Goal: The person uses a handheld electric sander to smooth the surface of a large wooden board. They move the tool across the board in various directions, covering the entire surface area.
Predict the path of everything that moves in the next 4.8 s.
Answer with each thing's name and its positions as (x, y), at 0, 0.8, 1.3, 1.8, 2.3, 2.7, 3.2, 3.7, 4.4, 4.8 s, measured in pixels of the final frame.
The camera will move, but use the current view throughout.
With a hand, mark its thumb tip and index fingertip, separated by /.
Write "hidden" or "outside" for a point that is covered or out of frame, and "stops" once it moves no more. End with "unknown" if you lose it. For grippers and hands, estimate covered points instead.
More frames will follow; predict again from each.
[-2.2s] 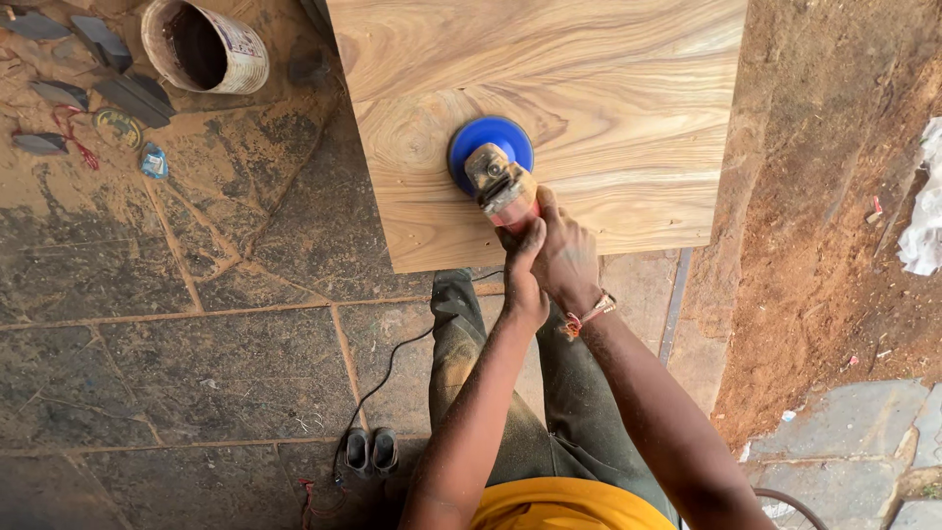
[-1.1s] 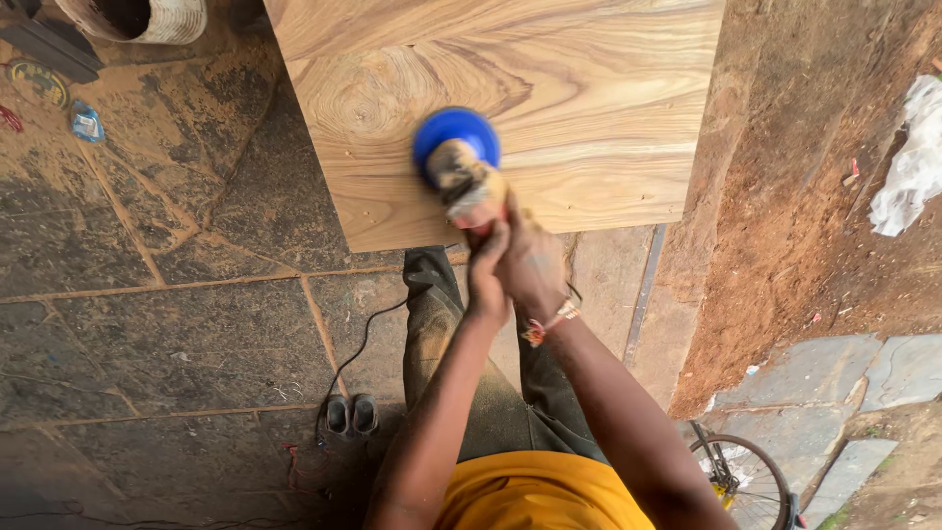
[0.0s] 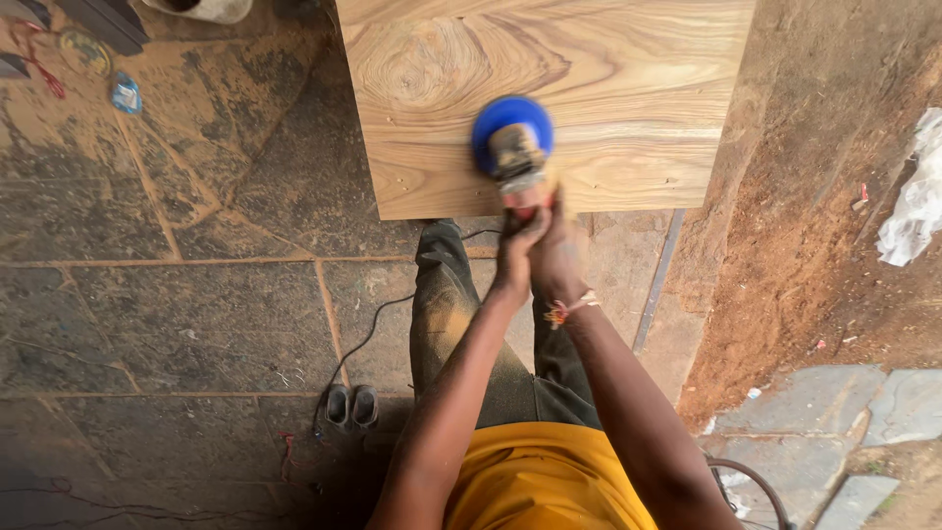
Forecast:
electric sander with blue disc: (518, 162) (659, 159) (486, 129) (635, 115) (480, 141) (560, 101) (742, 102) (458, 122) (736, 88) (660, 120)
left hand: (543, 213)/(540, 196) (659, 214)/(640, 211) (507, 169)/(512, 151) (652, 170)/(644, 171) (506, 180)/(513, 164) (584, 152)/(584, 144) (732, 159)/(704, 157) (491, 157)/(500, 138) (747, 147)/(727, 159) (675, 175)/(658, 176)
right hand: (526, 209)/(561, 173) (660, 193)/(639, 191) (505, 167)/(530, 134) (617, 164)/(650, 153) (506, 190)/(531, 154) (560, 149)/(587, 133) (745, 153)/(734, 140) (485, 154)/(497, 138) (695, 140)/(748, 135) (670, 160)/(642, 170)

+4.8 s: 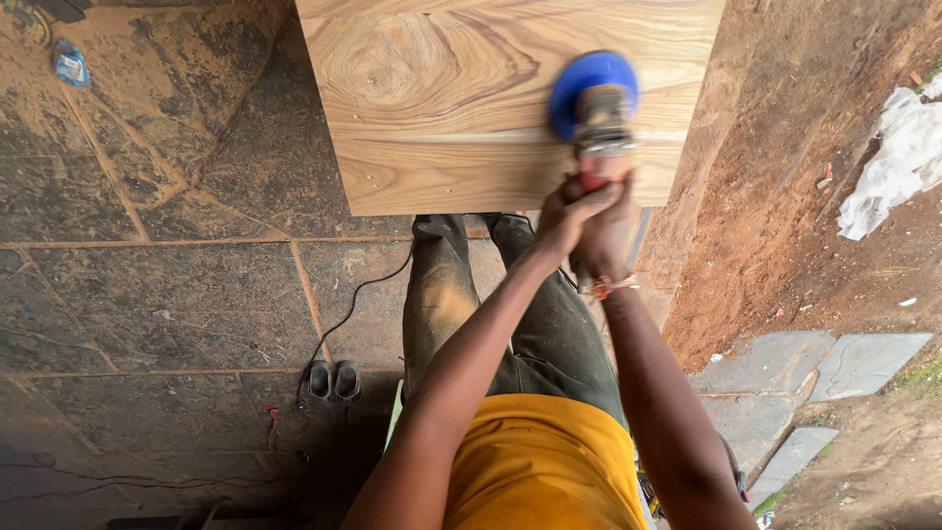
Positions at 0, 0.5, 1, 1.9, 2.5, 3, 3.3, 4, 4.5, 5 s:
electric sander with blue disc: (602, 128) (532, 81) (710, 95) (592, 66) (717, 112) (595, 38) (679, 52) (477, 92) (708, 41) (622, 89)
left hand: (614, 190)/(603, 184) (559, 142)/(559, 119) (715, 159)/(693, 166) (613, 130)/(608, 117) (708, 176)/(678, 177) (618, 99)/(611, 83) (692, 117)/(673, 126) (520, 133)/(520, 107) (716, 105)/(692, 115) (641, 148)/(626, 149)
right hand: (613, 170)/(588, 176) (542, 137)/(586, 99) (666, 142)/(714, 144) (581, 120)/(627, 94) (712, 143)/(706, 141) (588, 91)/(632, 70) (643, 106)/(697, 95) (511, 133)/(527, 104) (669, 97)/(720, 82) (605, 145)/(621, 137)

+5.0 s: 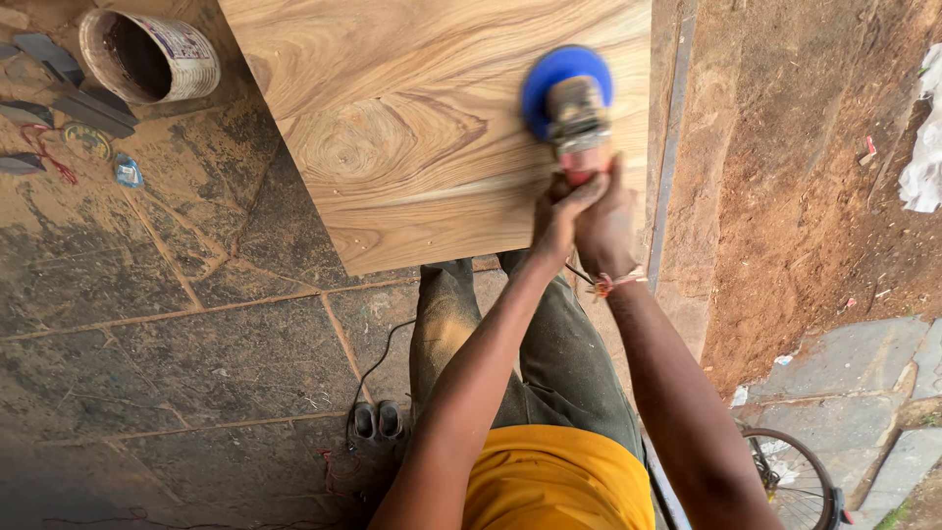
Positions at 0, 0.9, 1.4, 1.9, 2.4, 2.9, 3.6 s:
electric sander with blue disc: (577, 122) (628, 144) (628, 214) (490, 188) (608, 176) (582, 192) (603, 167)
left hand: (600, 178)/(595, 177) (641, 199)/(627, 204) (630, 271)/(610, 264) (517, 241)/(523, 209) (624, 231)/(619, 228) (588, 256)/(586, 246) (621, 226)/(615, 221)
right hand: (571, 177)/(589, 165) (595, 193)/(640, 186) (586, 253)/(623, 258) (509, 229)/(529, 210) (582, 221)/(627, 215) (556, 244)/(589, 235) (575, 215)/(624, 205)

